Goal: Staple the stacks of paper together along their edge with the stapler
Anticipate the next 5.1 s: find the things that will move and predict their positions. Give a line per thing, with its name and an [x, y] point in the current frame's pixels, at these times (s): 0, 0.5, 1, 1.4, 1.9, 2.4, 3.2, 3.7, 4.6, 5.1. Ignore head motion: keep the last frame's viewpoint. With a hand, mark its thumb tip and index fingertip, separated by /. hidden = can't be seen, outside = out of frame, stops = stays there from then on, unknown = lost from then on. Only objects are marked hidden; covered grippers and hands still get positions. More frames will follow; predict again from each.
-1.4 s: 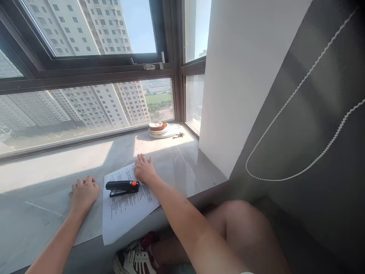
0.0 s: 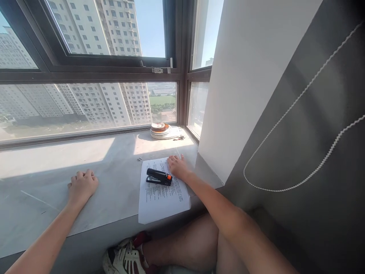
black stapler with orange button: [159, 177] [159, 177] [159, 177] [157, 171] [164, 170] [167, 171] [166, 164] [162, 166] [170, 168] [164, 171]
left hand: [93, 175]/[93, 176] [113, 166]/[116, 165] [156, 155]/[158, 155] [159, 158]/[162, 158] [157, 159]/[160, 158] [150, 159]/[153, 159] [138, 153]/[144, 152] [154, 158]/[157, 157] [154, 161]/[157, 155] [159, 168]/[160, 161]
right hand: [168, 164]/[166, 162] [170, 163]/[167, 161] [170, 161]/[167, 160] [155, 177]/[155, 169] [162, 177]/[160, 169] [170, 170]/[164, 169] [164, 169]/[162, 165] [162, 169]/[156, 168] [162, 166]/[162, 161] [159, 172]/[155, 174]

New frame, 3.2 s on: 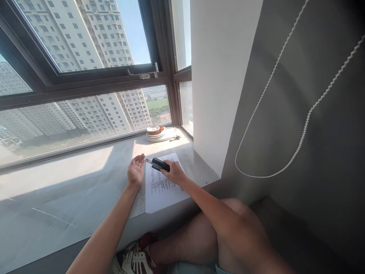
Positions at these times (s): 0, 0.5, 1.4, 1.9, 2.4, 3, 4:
black stapler with orange button: [160, 165] [158, 168] [163, 168] [159, 171] [163, 170] [168, 170] [168, 170]
left hand: [135, 158]/[141, 157] [151, 161]/[153, 160] [149, 164]/[152, 157] [155, 169]/[156, 163] [148, 164]/[154, 161] [140, 168]/[142, 162] [135, 168]/[139, 165]
right hand: [161, 170]/[158, 166] [158, 170]/[153, 170] [156, 167]/[156, 163] [155, 174]/[151, 176] [158, 167]/[158, 171] [188, 156]/[185, 157] [181, 157]/[176, 156]

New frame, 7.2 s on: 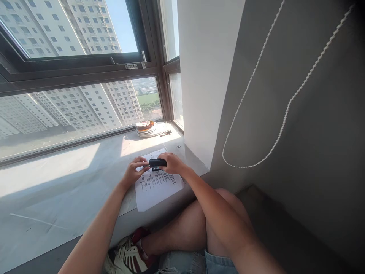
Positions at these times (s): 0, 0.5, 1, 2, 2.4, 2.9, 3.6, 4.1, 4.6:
black stapler with orange button: [158, 164] [158, 164] [158, 164] [160, 161] [165, 158] [154, 170] [182, 149] [179, 155] [182, 156]
left hand: [150, 167]/[151, 165] [151, 169]/[151, 168] [152, 169]/[151, 168] [149, 166]/[150, 163] [147, 166]/[149, 162] [152, 173]/[150, 168] [157, 165]/[159, 162] [163, 166]/[164, 160] [160, 162]/[162, 156]
right hand: [160, 168]/[157, 163] [159, 168]/[157, 163] [160, 168]/[157, 163] [160, 166]/[158, 159] [165, 163]/[162, 157] [153, 175]/[152, 168] [180, 151]/[174, 144] [178, 155]/[171, 152] [181, 156]/[173, 153]

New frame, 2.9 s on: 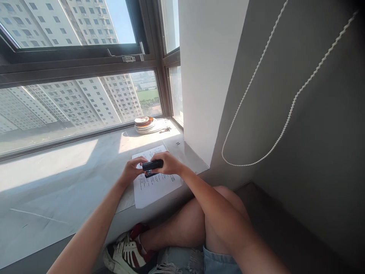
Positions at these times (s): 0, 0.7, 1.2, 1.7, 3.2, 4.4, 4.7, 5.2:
black stapler with orange button: [153, 167] [180, 145] [177, 152] [179, 152] [186, 158] [177, 156] [175, 155] [176, 153]
left hand: [150, 170]/[148, 165] [156, 161]/[158, 159] [161, 162]/[163, 157] [158, 159]/[161, 153] [157, 158]/[160, 154] [159, 161]/[165, 159] [166, 168]/[171, 163] [166, 169]/[172, 163]
right hand: [152, 172]/[151, 165] [179, 147]/[173, 141] [177, 152]/[170, 149] [180, 153]/[172, 149] [187, 158]/[179, 156] [178, 158]/[169, 156] [173, 158]/[169, 155] [172, 153]/[170, 152]

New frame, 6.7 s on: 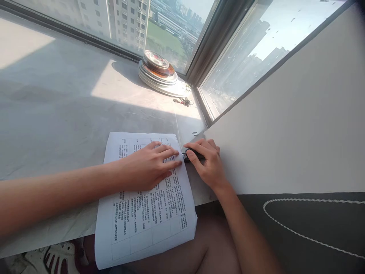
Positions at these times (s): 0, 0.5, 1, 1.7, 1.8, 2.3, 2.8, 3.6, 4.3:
left hand: [170, 171]/[181, 164] [170, 171]/[181, 164] [170, 171]/[181, 164] [169, 171]/[181, 164] [169, 171]/[180, 165] [170, 170]/[180, 165] [168, 169]/[179, 161] [168, 166]/[182, 155] [168, 166]/[182, 156]
right hand: [188, 150]/[184, 148] [187, 149]/[183, 148] [187, 150]/[183, 147] [185, 151]/[182, 148] [185, 151]/[181, 147] [191, 150]/[186, 148] [202, 146]/[197, 151] stops

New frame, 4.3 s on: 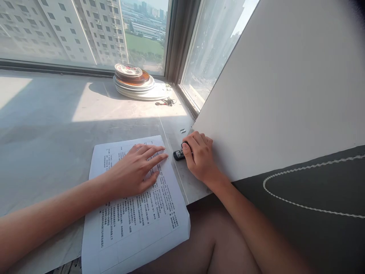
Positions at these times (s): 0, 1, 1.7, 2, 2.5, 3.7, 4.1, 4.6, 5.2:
black stapler with orange button: [181, 153] [181, 153] [181, 153] [181, 153] [178, 156] [128, 159] [136, 162] [135, 161] [154, 166]
left hand: [158, 171]/[171, 158] [158, 171]/[167, 160] [159, 168]/[166, 160] [158, 162]/[155, 144] [155, 159]/[153, 141] [190, 193]/[191, 193] outside outside [106, 169]/[108, 164]
right hand: [186, 144]/[184, 149] [185, 144]/[183, 149] [186, 144]/[183, 148] [186, 144]/[183, 149] [181, 148]/[180, 153] [136, 168]/[133, 156] [133, 169]/[135, 148] [133, 167]/[137, 150] [157, 173]/[157, 163]

